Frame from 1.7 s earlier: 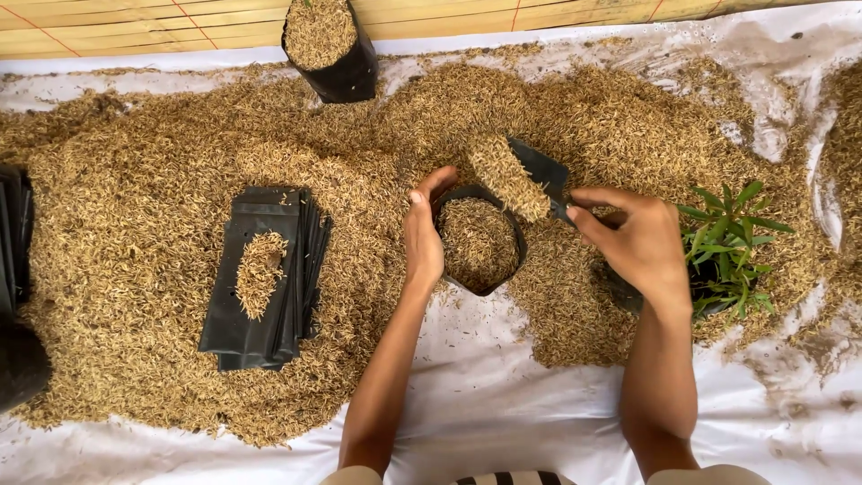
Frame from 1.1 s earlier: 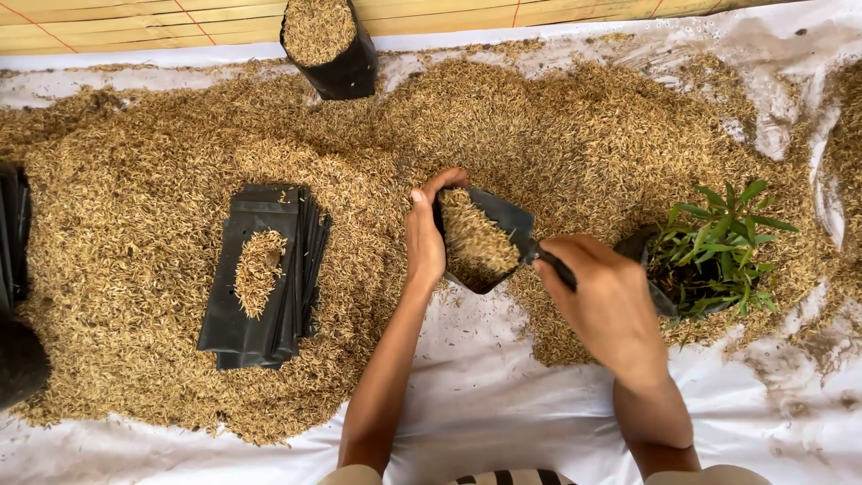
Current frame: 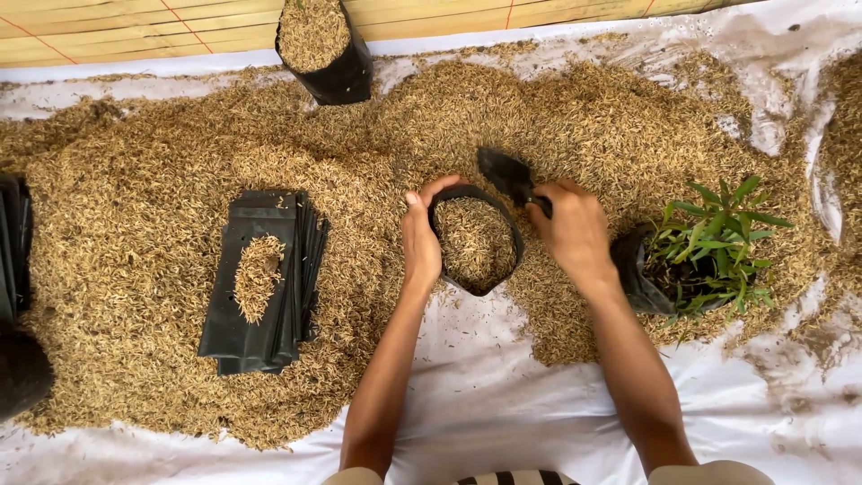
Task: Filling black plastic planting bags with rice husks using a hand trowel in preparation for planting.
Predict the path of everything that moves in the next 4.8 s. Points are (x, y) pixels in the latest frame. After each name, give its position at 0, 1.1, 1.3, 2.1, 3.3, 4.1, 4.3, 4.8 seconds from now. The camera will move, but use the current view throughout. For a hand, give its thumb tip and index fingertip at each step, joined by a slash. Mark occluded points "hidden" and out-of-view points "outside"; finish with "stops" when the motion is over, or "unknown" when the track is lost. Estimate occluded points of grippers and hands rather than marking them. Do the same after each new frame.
dark metal hand trowel: (515, 182) (518, 186) (511, 184) (545, 203) (559, 141) (572, 168) (558, 176) (605, 172)
right hand: (534, 212)/(535, 201) (535, 214)/(531, 200) (529, 208)/(525, 198) (577, 229)/(574, 211) (579, 201)/(583, 148) (551, 172)/(549, 180) (541, 177)/(538, 181) (582, 174)/(576, 178)

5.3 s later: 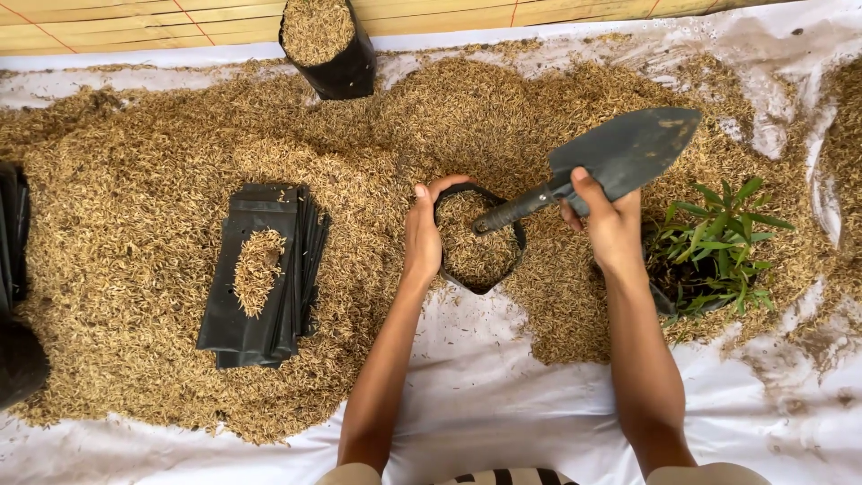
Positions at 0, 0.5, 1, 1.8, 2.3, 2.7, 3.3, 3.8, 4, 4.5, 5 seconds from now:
dark metal hand trowel: (593, 170) (583, 166) (553, 184) (564, 189) (613, 168) (608, 165) (573, 169) (551, 172) (550, 174) (542, 181) (544, 186)
right hand: (582, 165)/(565, 174) (571, 164)/(552, 173) (542, 187)/(535, 196) (556, 196)/(552, 209) (598, 165)/(582, 176) (594, 158)/(570, 174) (568, 165)/(551, 172) (545, 175)/(535, 177) (542, 176)/(534, 179) (536, 181)/(528, 193) (537, 189)/(534, 198)

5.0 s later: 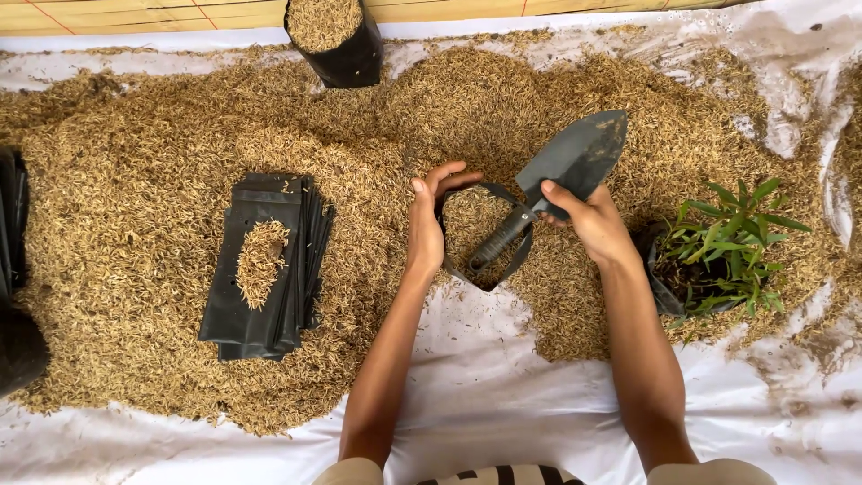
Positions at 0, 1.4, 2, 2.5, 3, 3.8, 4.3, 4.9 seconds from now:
dark metal hand trowel: (555, 181) (564, 152) (526, 176) (531, 181) (513, 173) (565, 203) (552, 205) (523, 146)
left hand: (410, 178)/(463, 164) (412, 177)/(465, 165) (412, 178)/(465, 166) (409, 178)/(459, 167) (405, 177)/(457, 161) (421, 188)/(460, 163) (424, 189)/(465, 165) (419, 178)/(476, 172)
right hand: (547, 184)/(544, 192) (572, 195)/(572, 173) (540, 209)/(548, 197) (547, 211)/(548, 198) (528, 202)/(523, 189) (607, 231)/(608, 208) (603, 229)/(604, 210) (548, 190)/(544, 167)

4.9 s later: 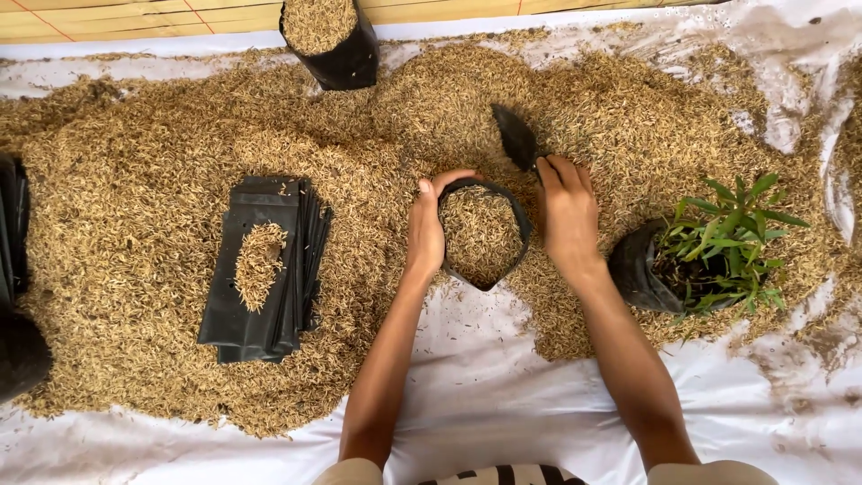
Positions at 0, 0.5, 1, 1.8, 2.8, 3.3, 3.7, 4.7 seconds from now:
dark metal hand trowel: (520, 145) (513, 165) (507, 166) (559, 215) (578, 238) (597, 274) (531, 180) (570, 172)
left hand: (415, 179)/(472, 172) (414, 179)/(470, 172) (414, 179)/(466, 171) (415, 187)/(456, 162) (418, 189)/(468, 171) (420, 190)/(469, 172) (433, 185)/(459, 171) (426, 178)/(464, 166)
right hand: (545, 189)/(541, 166) (538, 198)/(530, 178) (529, 196)/(524, 180) (612, 244)/(604, 213) (629, 266)/(622, 238) (659, 302)/(648, 272) (582, 219)/(578, 184) (549, 190)/(548, 183)

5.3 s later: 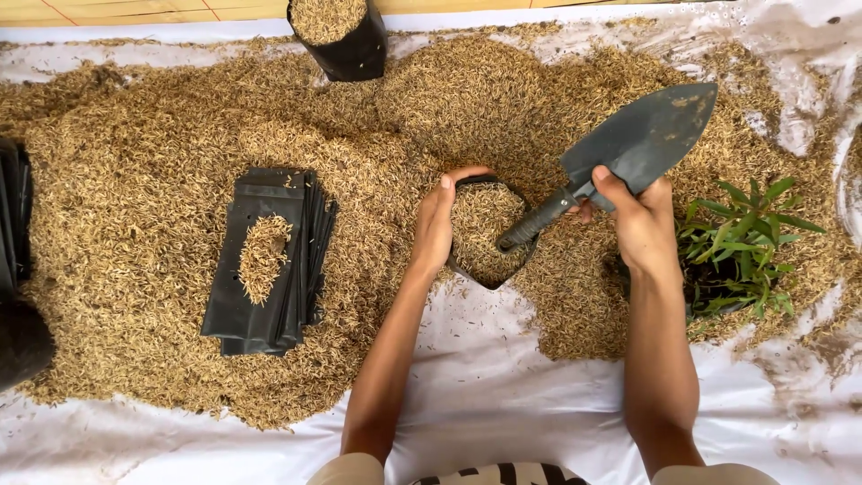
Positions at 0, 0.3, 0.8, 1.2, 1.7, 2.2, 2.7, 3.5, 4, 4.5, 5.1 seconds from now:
dark metal hand trowel: (614, 162) (609, 155) (601, 153) (575, 162) (563, 170) (577, 179) (602, 165) (591, 135) (547, 167) (506, 159) (577, 187)
left hand: (442, 177)/(485, 170) (440, 175)/(484, 168) (429, 174)/(483, 168) (418, 174)/(481, 164) (417, 175)/(482, 166) (420, 176)/(481, 168) (420, 176)/(480, 168) (420, 175)/(479, 168) (424, 175)/(481, 169) (422, 176)/(478, 168) (429, 180)/(463, 166)
right hand: (597, 169)/(587, 156) (596, 163)/(587, 149) (591, 154)/(582, 153) (569, 162)/(567, 165) (554, 173)/(555, 175) (567, 180)/(567, 175) (591, 166)/(578, 163) (572, 187)/(573, 159) (565, 194)/(574, 184) (528, 189)/(530, 174) (624, 217)/(629, 191)

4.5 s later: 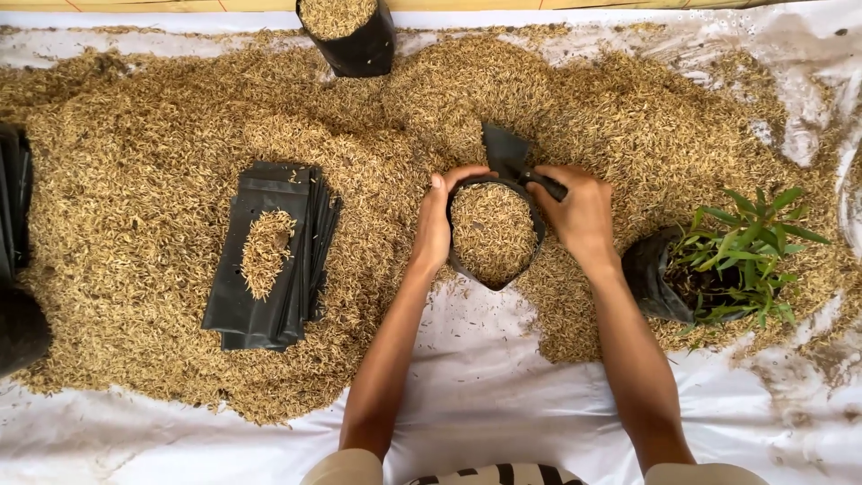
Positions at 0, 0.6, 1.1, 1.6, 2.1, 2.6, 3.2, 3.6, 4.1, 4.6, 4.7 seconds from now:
dark metal hand trowel: (513, 159) (585, 190) (588, 170) (520, 164) (542, 162) (581, 220) (591, 188) (520, 169) (521, 169) (577, 180) (577, 195)
left hand: (429, 173)/(486, 167) (437, 178)/(470, 165) (442, 179)/(478, 163) (428, 174)/(478, 167) (421, 172)/(469, 157) (429, 187)/(476, 160) (438, 186)/(482, 164) (449, 192)/(491, 164) (425, 206)/(492, 169) (419, 204)/(462, 158) (424, 206)/(463, 157)
right hand: (534, 190)/(537, 174) (631, 220)/(637, 195) (630, 197)/(627, 184) (541, 194)/(541, 182) (570, 189)/(567, 180) (638, 247)/(636, 219) (636, 206)/(636, 187) (540, 201)/(537, 187) (549, 189)/(544, 178) (629, 208)/(625, 183) (636, 222)/(630, 196)

